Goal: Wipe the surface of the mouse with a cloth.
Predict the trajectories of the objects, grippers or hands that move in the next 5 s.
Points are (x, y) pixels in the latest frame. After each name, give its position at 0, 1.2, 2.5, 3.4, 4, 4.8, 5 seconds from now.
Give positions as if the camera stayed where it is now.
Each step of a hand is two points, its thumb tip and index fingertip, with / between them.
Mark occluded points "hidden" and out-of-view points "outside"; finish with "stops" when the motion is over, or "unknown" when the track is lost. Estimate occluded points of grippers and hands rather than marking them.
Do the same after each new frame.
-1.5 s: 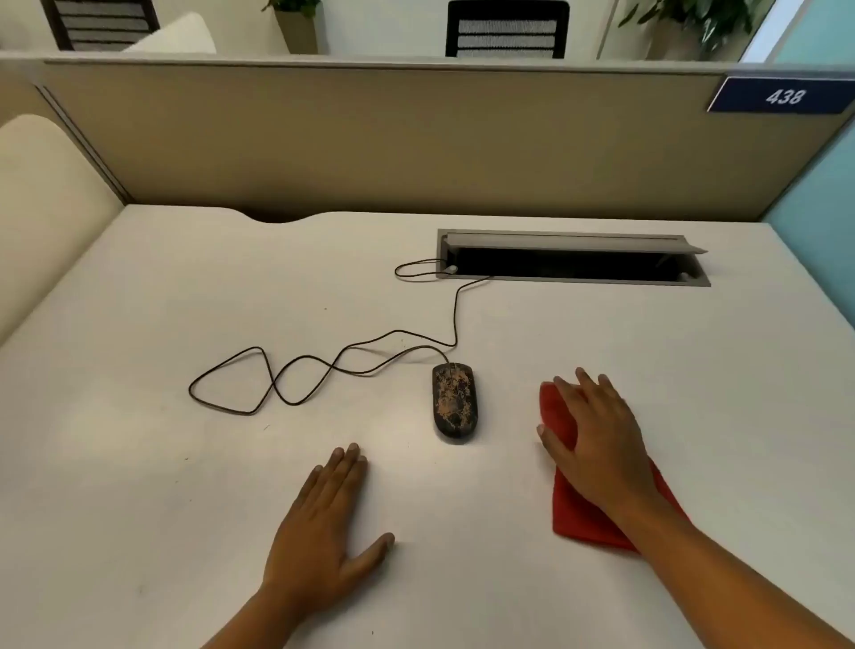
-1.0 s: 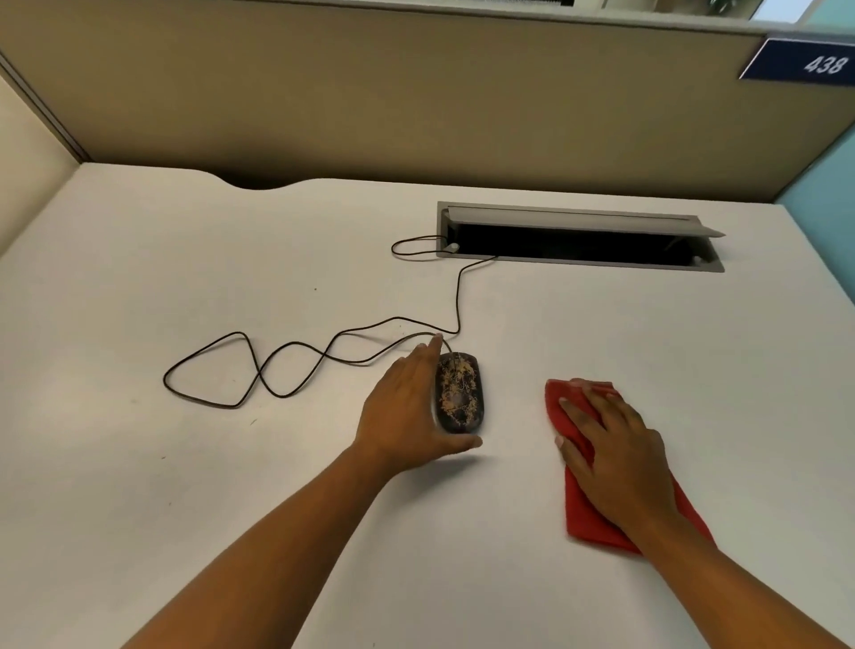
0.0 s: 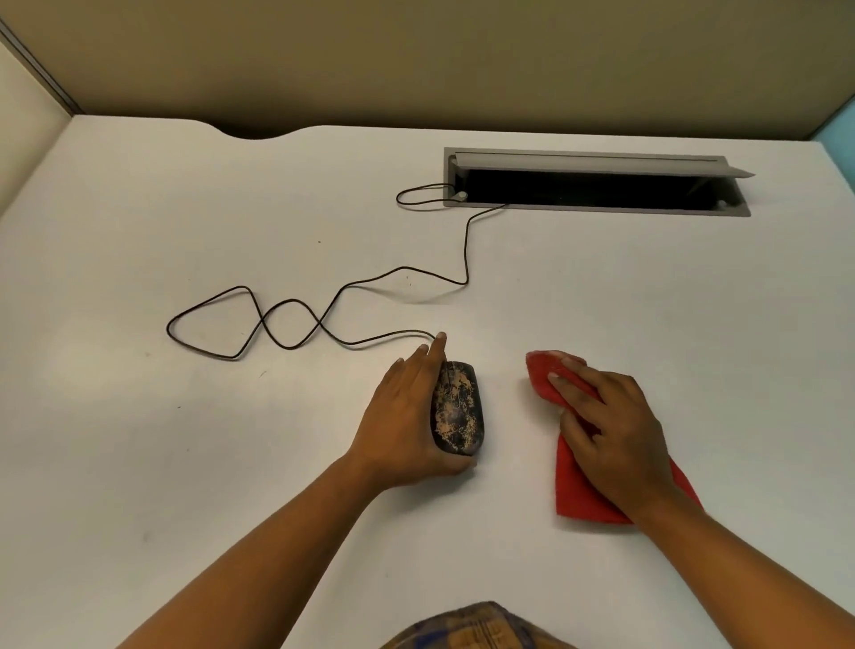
black wired mouse: (458, 407) (456, 446) stops
red cloth: (594, 452) (568, 527) (532, 502) (531, 485) (528, 483) (540, 511) (533, 498)
left hand: (478, 459)/(440, 333) (481, 513)/(419, 366) (478, 506)/(422, 370) stops
right hand: (570, 406)/(557, 372) (510, 453)/(509, 427) (473, 415)/(464, 398) (471, 394)/(465, 387) (467, 395)/(460, 387) (475, 422)/(465, 409) (476, 405)/(467, 394)

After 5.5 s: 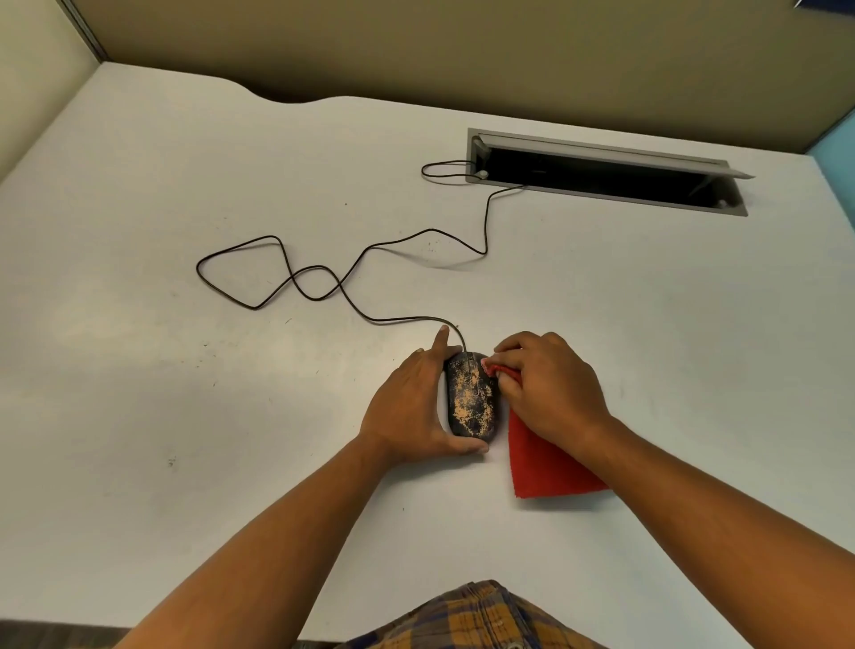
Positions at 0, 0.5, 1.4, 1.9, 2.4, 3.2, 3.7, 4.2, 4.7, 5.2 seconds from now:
red cloth: (548, 450) (547, 468) (555, 460) (553, 476) (557, 488) (556, 492) (558, 495) (563, 491) (561, 496) (573, 521)
right hand: (500, 365)/(485, 358) (497, 393)/(480, 372) (504, 379)/(484, 366) (504, 402)/(487, 374) (508, 406)/(493, 381) (510, 411)/(492, 382) (507, 415)/(490, 391) (509, 412)/(491, 390) (510, 419)/(493, 394) (514, 439)/(496, 415)

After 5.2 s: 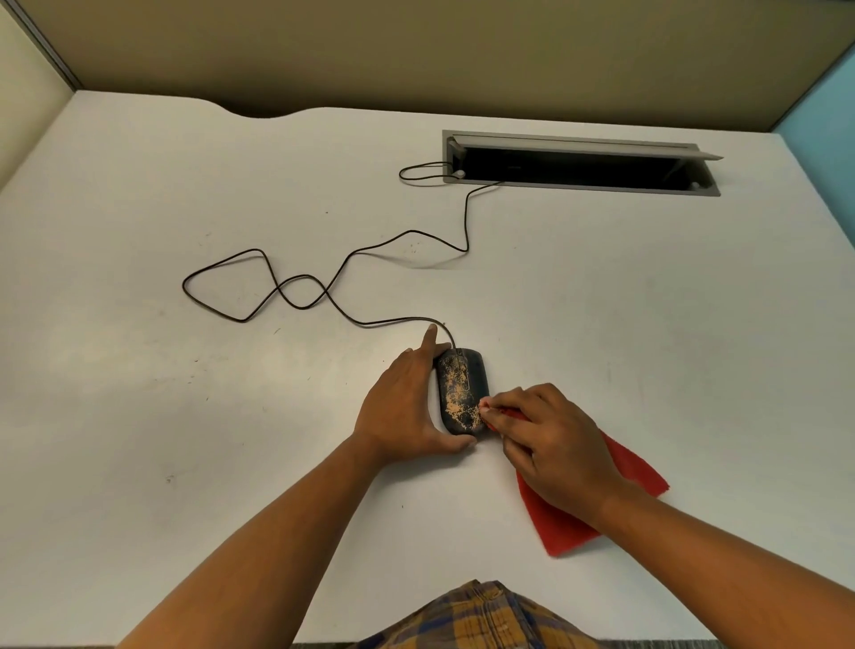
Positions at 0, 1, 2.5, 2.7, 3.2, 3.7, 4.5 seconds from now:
red cloth: (568, 503) (562, 474) (572, 496) (556, 460) (529, 412) (534, 421) (553, 456)
right hand: (505, 428)/(487, 407) (493, 413)/(474, 391) (504, 432)/(483, 412) (500, 391)/(478, 371) (471, 348)/(467, 354) (474, 351)/(461, 347) (480, 384)/(465, 372)

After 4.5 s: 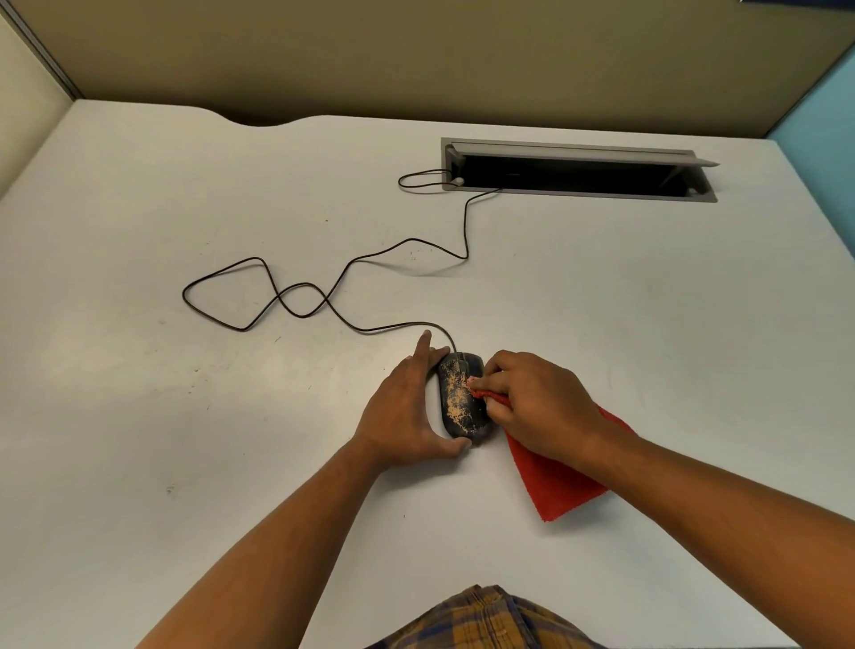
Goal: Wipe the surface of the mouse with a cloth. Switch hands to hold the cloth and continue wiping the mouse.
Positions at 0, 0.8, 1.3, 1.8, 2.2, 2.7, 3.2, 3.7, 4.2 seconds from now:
red cloth: (554, 464) (557, 493) (541, 440) (568, 510) (565, 507) (459, 436) (381, 435) (357, 435) (359, 426)
left hand: (472, 441)/(430, 330) (476, 443)/(431, 331) (472, 442)/(430, 333) (473, 441)/(431, 333) (475, 441)/(425, 322) (465, 374)/(440, 322) (393, 381)/(405, 342) (401, 372)/(428, 348) (421, 370)/(438, 356)
right hand: (481, 392)/(466, 380) (497, 419)/(485, 401) (495, 361)/(478, 347) (506, 437)/(488, 418) (521, 426)/(503, 398) (482, 369)/(446, 321) (470, 407)/(487, 325) (455, 446)/(467, 335) (449, 441)/(463, 339)

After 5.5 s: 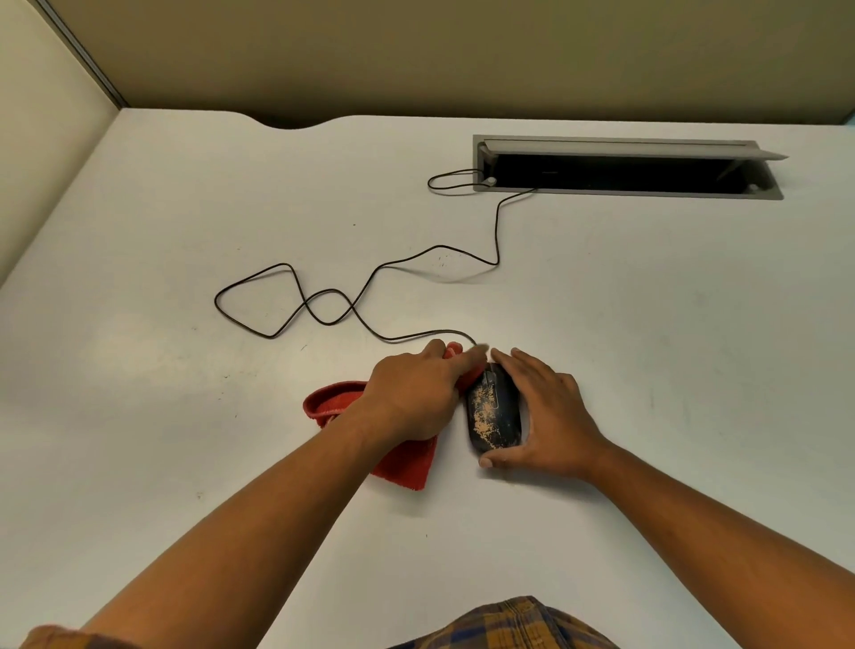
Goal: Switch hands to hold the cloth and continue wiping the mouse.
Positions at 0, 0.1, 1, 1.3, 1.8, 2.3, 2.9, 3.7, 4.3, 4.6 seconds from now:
red cloth: (397, 434) (398, 432) (395, 425) (388, 406) (387, 402) (381, 424) (395, 443) (403, 474) (392, 466) (399, 440)
left hand: (459, 375)/(484, 333) (456, 370)/(479, 327) (467, 374)/(495, 346) (472, 376)/(503, 349) (466, 366)/(495, 343) (453, 376)/(478, 351) (463, 390)/(490, 361) (467, 418)/(489, 380) (453, 406)/(469, 364) (457, 387)/(474, 349)

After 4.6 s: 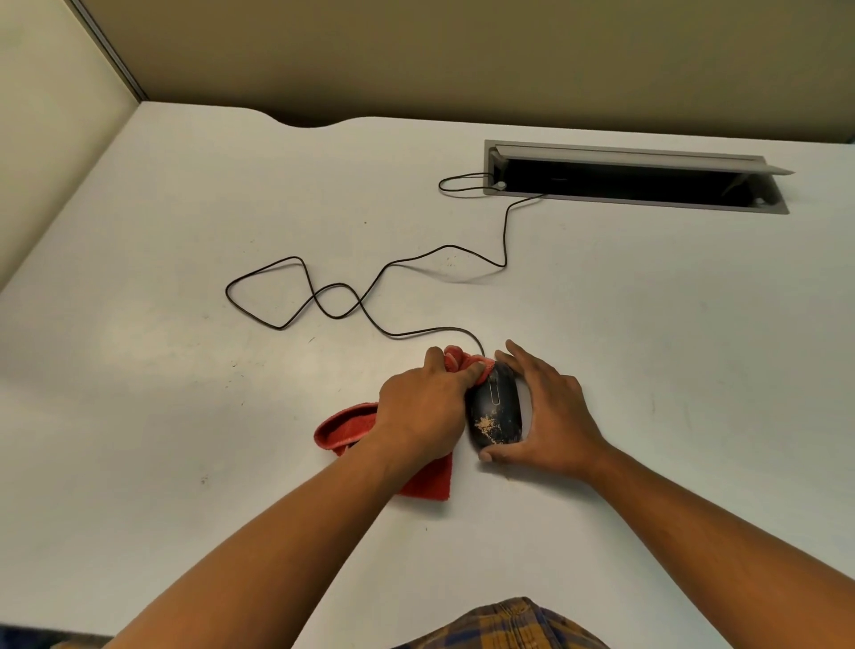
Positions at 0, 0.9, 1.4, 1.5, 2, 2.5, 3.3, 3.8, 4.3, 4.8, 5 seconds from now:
red cloth: (402, 434) (397, 446) (394, 478) (390, 466) (395, 466) (398, 464) (390, 496) (394, 509) (405, 472) (395, 500) (388, 505)
left hand: (461, 383)/(480, 348) (457, 394)/(477, 354) (459, 419)/(477, 379) (454, 407)/(469, 365) (451, 408)/(465, 365) (463, 413)/(478, 364) (449, 435)/(462, 384) (456, 449)/(465, 393) (455, 417)/(467, 361) (464, 449)/(478, 391) (462, 457)/(489, 405)

